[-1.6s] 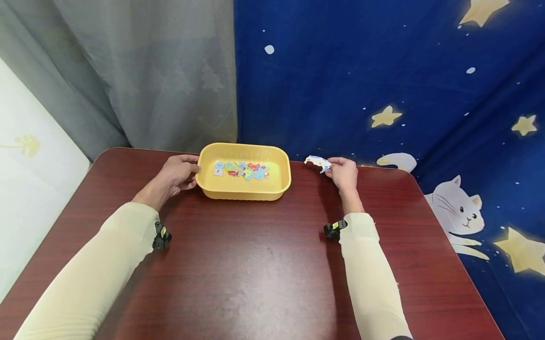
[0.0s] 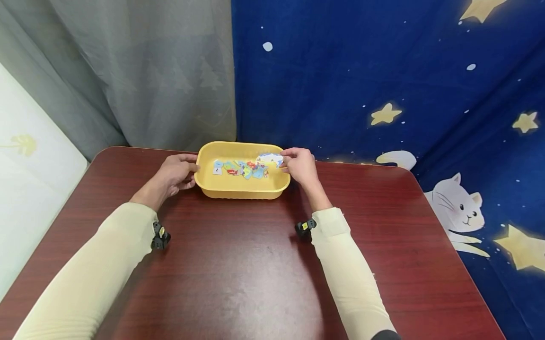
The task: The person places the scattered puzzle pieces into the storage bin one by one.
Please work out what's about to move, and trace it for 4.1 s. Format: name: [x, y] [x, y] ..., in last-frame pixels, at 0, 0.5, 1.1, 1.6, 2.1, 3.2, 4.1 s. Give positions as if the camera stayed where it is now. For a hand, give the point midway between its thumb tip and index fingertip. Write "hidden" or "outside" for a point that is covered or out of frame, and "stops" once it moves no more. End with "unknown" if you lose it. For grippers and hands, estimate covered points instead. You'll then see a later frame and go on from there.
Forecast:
white and blue puzzle piece: [271, 160] [258, 166] [244, 170] [236, 176] [230, 178] stops
right hand: [278, 156] [266, 161] [252, 165] [241, 169] [238, 175] [235, 176] [241, 164]

